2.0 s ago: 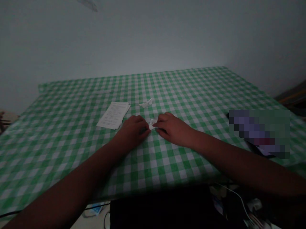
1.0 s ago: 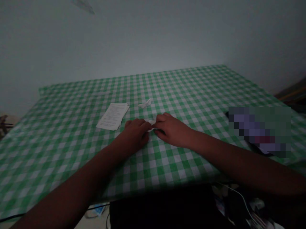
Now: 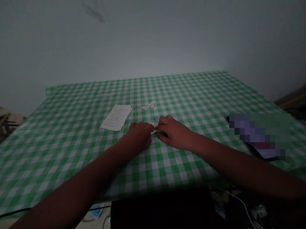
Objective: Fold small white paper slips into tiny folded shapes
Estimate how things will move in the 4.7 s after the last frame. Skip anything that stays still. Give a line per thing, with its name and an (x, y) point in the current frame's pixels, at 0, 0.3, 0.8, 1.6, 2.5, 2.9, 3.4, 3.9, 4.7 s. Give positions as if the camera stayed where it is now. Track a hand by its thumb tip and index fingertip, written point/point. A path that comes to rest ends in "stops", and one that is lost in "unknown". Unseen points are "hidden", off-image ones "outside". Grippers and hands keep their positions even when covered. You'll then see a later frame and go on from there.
small folded white paper slip: (154, 129) (154, 130) (155, 130) (155, 128) (153, 127) (152, 124) (150, 122) (149, 122) (151, 128)
left hand: (148, 136)/(152, 134) (148, 136)/(152, 134) (151, 137)/(153, 133) (153, 136)/(156, 125) (151, 131)/(152, 122) (149, 127)/(151, 120) (148, 128)/(151, 117) (149, 127)/(151, 117) (152, 129)/(155, 122)
right hand: (158, 135)/(155, 133) (158, 136)/(154, 133) (159, 135)/(153, 132) (160, 130)/(156, 125) (159, 130)/(162, 130) (158, 135)/(153, 131) (156, 139)/(147, 125) (156, 139)/(146, 125) (157, 135)/(149, 127)

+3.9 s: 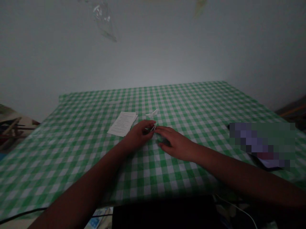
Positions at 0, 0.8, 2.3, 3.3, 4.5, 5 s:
small folded white paper slip: (154, 128) (155, 134) (160, 138) (160, 141) (158, 143) (159, 143)
left hand: (154, 132)/(156, 123) (156, 135)/(159, 128) (156, 136)/(159, 133) (156, 141)/(161, 139) (155, 147)/(160, 145) (155, 147)/(158, 147)
right hand: (160, 144)/(151, 131) (161, 141)/(154, 133) (162, 135)/(162, 136) (164, 139)/(161, 140) (162, 145)/(160, 145) (161, 145)/(160, 145)

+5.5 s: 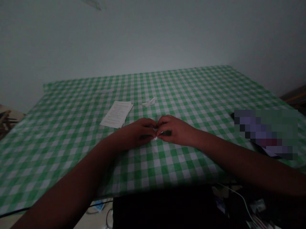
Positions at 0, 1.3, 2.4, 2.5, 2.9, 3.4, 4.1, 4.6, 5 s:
left hand: (152, 140)/(157, 139) (152, 134)/(154, 135) (150, 136)/(154, 131) (148, 136)/(153, 130) (148, 137)/(154, 133) (152, 136)/(154, 137) (153, 139)/(155, 132) (152, 139)/(160, 136) (152, 139)/(158, 136)
right hand: (159, 138)/(157, 138) (156, 138)/(158, 140) (158, 138)/(157, 138) (158, 138)/(157, 138) (158, 138)/(157, 140) (159, 132)/(155, 134) (162, 138)/(161, 138) (162, 133)/(161, 132) (161, 133)/(163, 131)

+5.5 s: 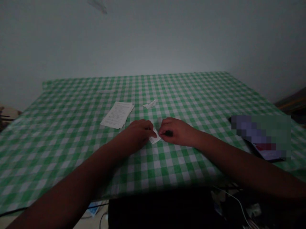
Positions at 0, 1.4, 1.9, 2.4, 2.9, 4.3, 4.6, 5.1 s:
left hand: (149, 137)/(157, 139) (152, 143)/(159, 142) (152, 141)/(159, 141) (148, 138)/(158, 141) (154, 141)/(158, 141) (147, 134)/(156, 136) (152, 142)/(159, 139) (154, 144)/(158, 140)
right hand: (161, 137)/(161, 139) (162, 140)/(163, 139) (162, 130)/(163, 130) (161, 132)/(161, 132) (163, 138)/(164, 138) (164, 138)/(163, 139) (163, 145)/(160, 143) (160, 142)/(158, 140)

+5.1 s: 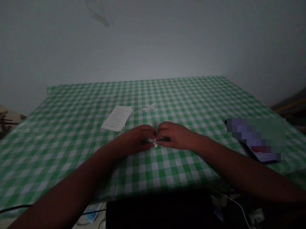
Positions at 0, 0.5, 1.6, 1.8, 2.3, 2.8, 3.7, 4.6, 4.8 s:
small folded white paper slip: (154, 142) (154, 140) (154, 131) (154, 131) (154, 132) (155, 134) (156, 138) stops
left hand: (153, 146)/(156, 143) (151, 140)/(153, 141) (150, 132)/(148, 130) (150, 134)/(151, 128) (154, 134)/(153, 130) (155, 134)/(152, 131) (154, 135)/(154, 133) stops
right hand: (158, 144)/(156, 143) (157, 138)/(158, 140) (158, 132)/(159, 132) (159, 132)/(160, 131) (157, 134)/(156, 130) (157, 133)/(157, 133) (156, 134)/(159, 136) (157, 136)/(158, 137) (156, 137)/(158, 138)

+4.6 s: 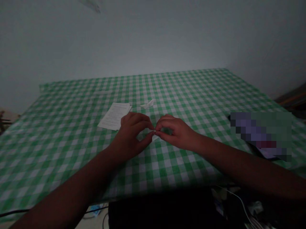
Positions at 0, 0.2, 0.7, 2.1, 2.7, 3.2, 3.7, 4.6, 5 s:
small folded white paper slip: (155, 135) (155, 136) (157, 139) (156, 141) (153, 139) (151, 138) (151, 137) (150, 133) (149, 132)
left hand: (153, 133)/(153, 130) (152, 133)/(154, 132) (154, 135)/(155, 134) (154, 136)/(153, 137) (150, 131)/(150, 134) (147, 130)/(147, 133) (146, 131)/(146, 134) (144, 131)/(143, 134) (144, 133)/(143, 133)
right hand: (156, 134)/(157, 135) (155, 135)/(157, 136) (155, 134)/(156, 138) (155, 135)/(157, 138) (156, 133)/(154, 135) (155, 142)/(150, 137) (154, 145)/(150, 139) (158, 144)/(149, 141) (160, 141)/(151, 142)

